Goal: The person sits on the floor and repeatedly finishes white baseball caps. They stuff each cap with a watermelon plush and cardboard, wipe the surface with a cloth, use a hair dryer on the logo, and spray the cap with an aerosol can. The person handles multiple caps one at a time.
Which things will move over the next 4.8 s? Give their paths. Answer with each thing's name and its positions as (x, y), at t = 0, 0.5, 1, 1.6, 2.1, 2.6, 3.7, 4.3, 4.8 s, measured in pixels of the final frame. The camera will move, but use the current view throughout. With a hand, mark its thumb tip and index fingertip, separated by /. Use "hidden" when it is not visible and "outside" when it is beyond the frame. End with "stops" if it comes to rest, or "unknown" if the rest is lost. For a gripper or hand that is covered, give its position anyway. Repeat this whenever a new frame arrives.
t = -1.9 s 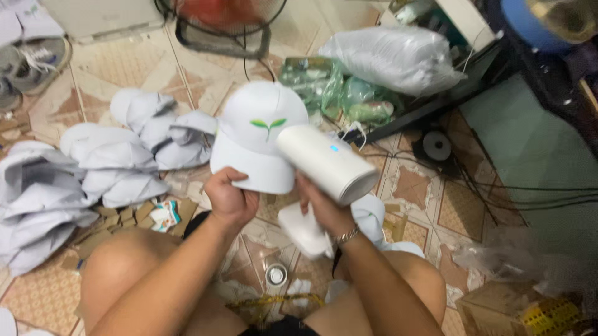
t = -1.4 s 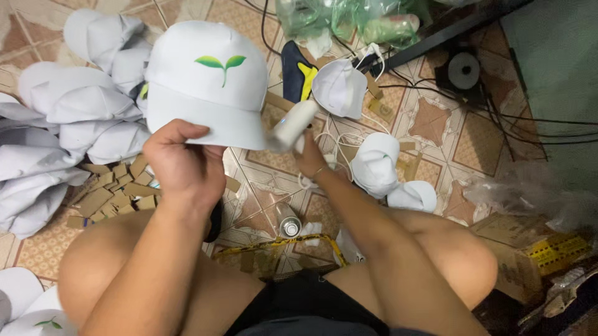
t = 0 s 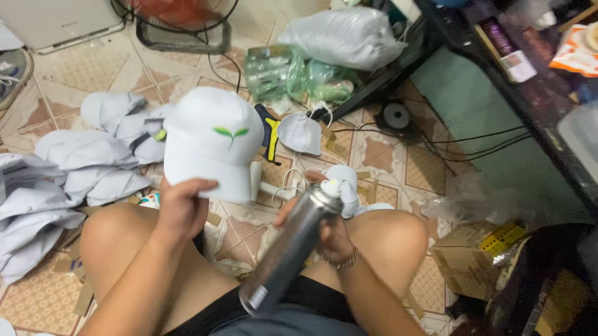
white baseball cap with green sprout logo: (213, 142) (252, 213) (251, 214) (241, 204) (248, 201) (222, 214) (257, 245) (286, 254) (308, 150)
silver aerosol spray can: (292, 247) (336, 259) (328, 262) (313, 260) (302, 238) (281, 231) (264, 227) stops
watermelon plush toy: hidden hidden hidden hidden hidden hidden (168, 245) (198, 211) (217, 190)
bright green cloth: hidden hidden hidden hidden hidden hidden (189, 217) (238, 264) (181, 142)
brown floral cloth: hidden hidden hidden hidden hidden hidden hidden (263, 270) (223, 145)
left hand: (209, 186)/(206, 151) (237, 266)/(240, 215) (215, 276)/(232, 219) (238, 270)/(234, 213) (251, 270)/(238, 217) (216, 268)/(216, 224) (259, 281)/(247, 243) (233, 284)/(234, 250) (184, 153)/(148, 135)
right hand: (321, 229)/(301, 190) (316, 257)/(336, 222) (318, 252)/(335, 218) (301, 260)/(318, 227) (290, 248)/(305, 210) (269, 240)/(274, 213) (275, 266)/(276, 264) (310, 246)/(309, 242) (341, 170)/(342, 161)

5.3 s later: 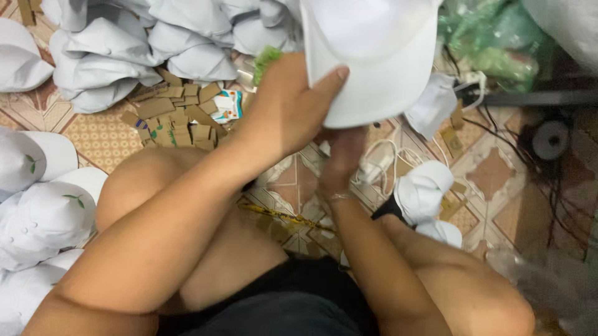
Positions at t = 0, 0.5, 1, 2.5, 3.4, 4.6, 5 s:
white baseball cap with green sprout logo: (369, 47) outside outside outside (381, 333) (338, 265) (336, 260)
watermelon plush toy: (311, 141) (309, 135) (306, 130) stops
brown floral cloth: (350, 105) (351, 112) (352, 119) stops
small brown cardboard strip: hidden hidden hidden outside hidden hidden (348, 285)
left hand: (341, 77)/(342, 79) (277, 16)/(287, 40) (303, 22)/(306, 34) outside (308, 333)/(300, 321) (343, 301)/(341, 287) (335, 288)/(332, 281)
right hand: (342, 129)/(339, 114) (285, 60)/(272, 43) (294, 78)/(289, 63) outside/(372, 328) outside/(365, 327) (366, 282)/(399, 259) (363, 279)/(404, 261)

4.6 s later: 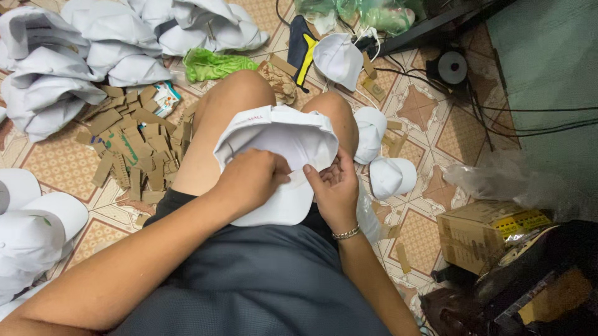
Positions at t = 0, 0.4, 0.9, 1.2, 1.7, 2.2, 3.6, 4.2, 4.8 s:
white baseball cap with green sprout logo: (278, 161) (275, 158) (274, 160) (269, 169) (275, 181) (280, 171) outside hidden hidden
small brown cardboard strip: hidden (292, 174) (275, 176) (266, 176) (279, 182) (281, 176) hidden hidden hidden
white baseball cap with green sprout logo: (369, 133) (369, 133) (369, 133) (369, 133) (369, 133) (369, 133) (369, 133) (369, 133) (351, 146)
left hand: (288, 180)/(286, 175) (281, 177)/(279, 177) (248, 152)/(233, 127) (215, 153)/(228, 125) (228, 189)/(262, 149) (269, 208)/(272, 163) outside unknown
right hand: (307, 170)/(328, 144) (305, 170)/(329, 141) (313, 153)/(326, 131) (322, 170)/(308, 158) (328, 186)/(306, 178) (316, 174)/(334, 141) (343, 148)/(353, 131) (397, 108)/(398, 103) (344, 153)/(366, 148)

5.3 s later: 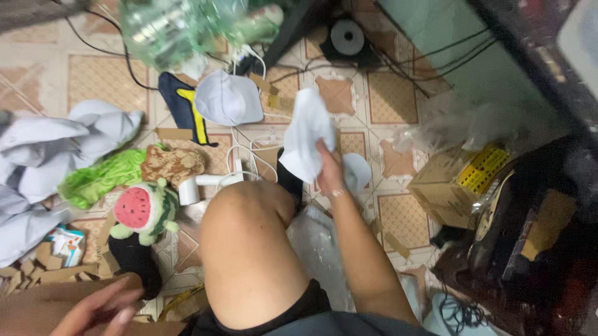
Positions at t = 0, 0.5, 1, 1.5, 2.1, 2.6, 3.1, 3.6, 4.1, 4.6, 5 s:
watermelon plush toy: (143, 211) (143, 211) (143, 211) (143, 211) (142, 205) (141, 200) (140, 245) (121, 283) outside outside (68, 239)
white baseball cap with green sprout logo: (307, 135) (303, 208) (195, 302) (121, 299) (65, 210) outside outside outside outside outside outside
left hand: (137, 276)/(124, 255) (326, 282)/(312, 272) outside/(155, 294) outside/(109, 295) outside outside outside outside outside outside outside
right hand: (317, 144)/(312, 139) (339, 218)/(314, 196) (287, 228)/(271, 203) (188, 323)/(164, 291) (155, 158)/(158, 135) (144, 214)/(161, 174) (157, 225)/(150, 188) (151, 262)/(175, 213) outside outside (179, 212)/(173, 211)

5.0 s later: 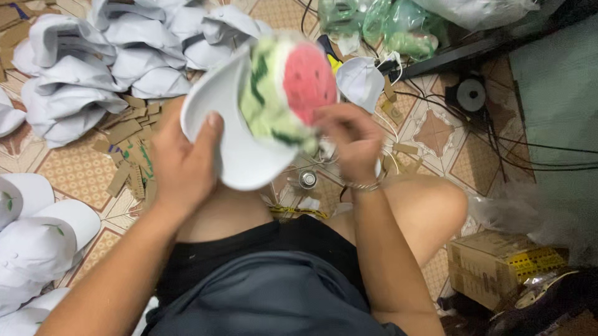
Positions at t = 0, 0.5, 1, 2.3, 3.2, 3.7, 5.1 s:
watermelon plush toy: (290, 91) (253, 20) (235, 14) hidden hidden (325, 197) (330, 186)
bright green cloth: hidden hidden hidden (314, 167) (323, 169) (288, 185) (298, 183)
brown floral cloth: (294, 99) (294, 99) (286, 101) (327, 240) (354, 245) (370, 232) (330, 236)
white baseball cap with green sprout logo: (243, 121) (227, 41) (216, 41) (257, 222) (273, 229) (283, 222) (288, 204)
left hand: (213, 118)/(207, 100) (225, 46)/(208, 33) (211, 44)/(193, 37) (253, 221)/(250, 210) (264, 223)/(273, 194) (270, 225)/(280, 191) (281, 261)/(280, 183)
right hand: (331, 128)/(330, 124) (305, 122)/(316, 113) (284, 95)/(293, 90) (284, 195)/(285, 186) (294, 229)/(289, 202) (285, 225)/(276, 216) (336, 241)/(335, 231)

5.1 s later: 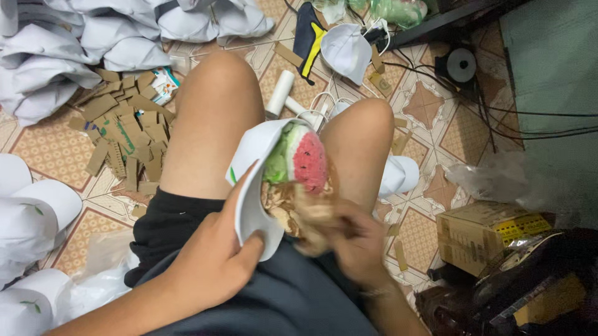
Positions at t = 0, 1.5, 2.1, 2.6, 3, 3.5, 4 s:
brown floral cloth: (304, 213) hidden hidden hidden hidden hidden (234, 149)
white baseball cap with green sprout logo: (262, 182) (293, 170) (273, 167) (292, 176) (282, 173) (297, 182) (296, 162)
left hand: (254, 241)/(252, 160) (276, 248)/(282, 176) (261, 238)/(258, 170) (278, 245)/(290, 187) (277, 241)/(290, 184) (258, 248)/(270, 200) (244, 186)/(276, 166)
right hand: (316, 223)/(315, 213) (294, 214)/(300, 186) (287, 221)/(286, 206) (297, 219)/(294, 195) (277, 242)/(268, 219) (334, 198)/(310, 188) (336, 180)/(308, 163)

